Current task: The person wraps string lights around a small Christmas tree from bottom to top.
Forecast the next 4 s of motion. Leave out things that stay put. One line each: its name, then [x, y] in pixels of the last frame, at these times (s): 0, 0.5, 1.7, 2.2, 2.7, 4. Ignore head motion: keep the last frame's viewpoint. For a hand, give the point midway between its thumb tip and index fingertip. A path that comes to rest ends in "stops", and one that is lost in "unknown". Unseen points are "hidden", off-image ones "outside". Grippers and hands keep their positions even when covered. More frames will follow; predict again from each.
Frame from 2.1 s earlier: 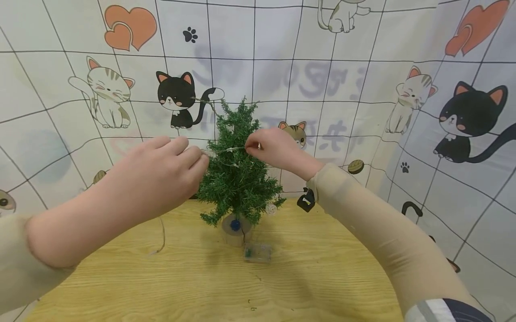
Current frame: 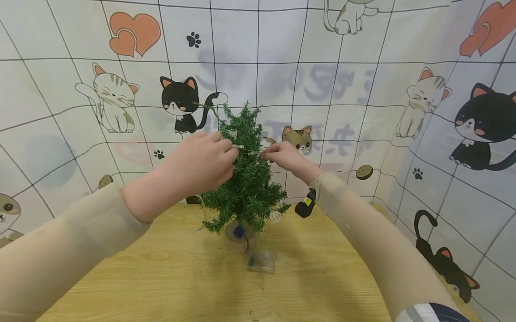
string lights with woven balls: [249, 152] [251, 154] [254, 134] [255, 130] [237, 125] [231, 101]
left hand: [234, 162] [237, 166] [246, 141] [247, 131] [209, 110] [186, 81]
right hand: [265, 155] [264, 158] [258, 133] [258, 132] [257, 131] [272, 119]

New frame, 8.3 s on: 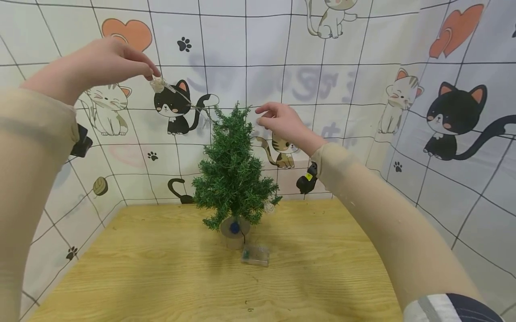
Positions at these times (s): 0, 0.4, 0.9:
left hand: [155, 72] [168, 63] [188, 62]
right hand: [259, 116] [257, 113] [245, 112]

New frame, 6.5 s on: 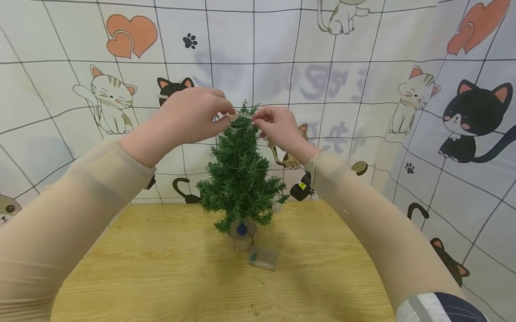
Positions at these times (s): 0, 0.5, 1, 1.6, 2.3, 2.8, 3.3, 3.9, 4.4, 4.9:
string lights with woven balls: [244, 119] [245, 120] [250, 112] [257, 111] [250, 114] [248, 112] [244, 127] [238, 135] [238, 144] [238, 147]
left hand: [233, 116] [225, 86] [249, 73] [277, 71] [228, 91] [214, 98] [219, 126] [215, 138] [220, 142] [217, 147]
right hand: [257, 120] [260, 125] [259, 126] [259, 128] [258, 129] [258, 129] [259, 131] [259, 136] [258, 149] [260, 153]

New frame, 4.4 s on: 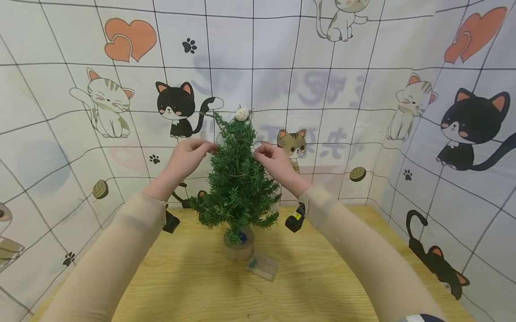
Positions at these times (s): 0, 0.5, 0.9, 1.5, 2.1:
left hand: [218, 147] [216, 151] [216, 153] [218, 164] [208, 167]

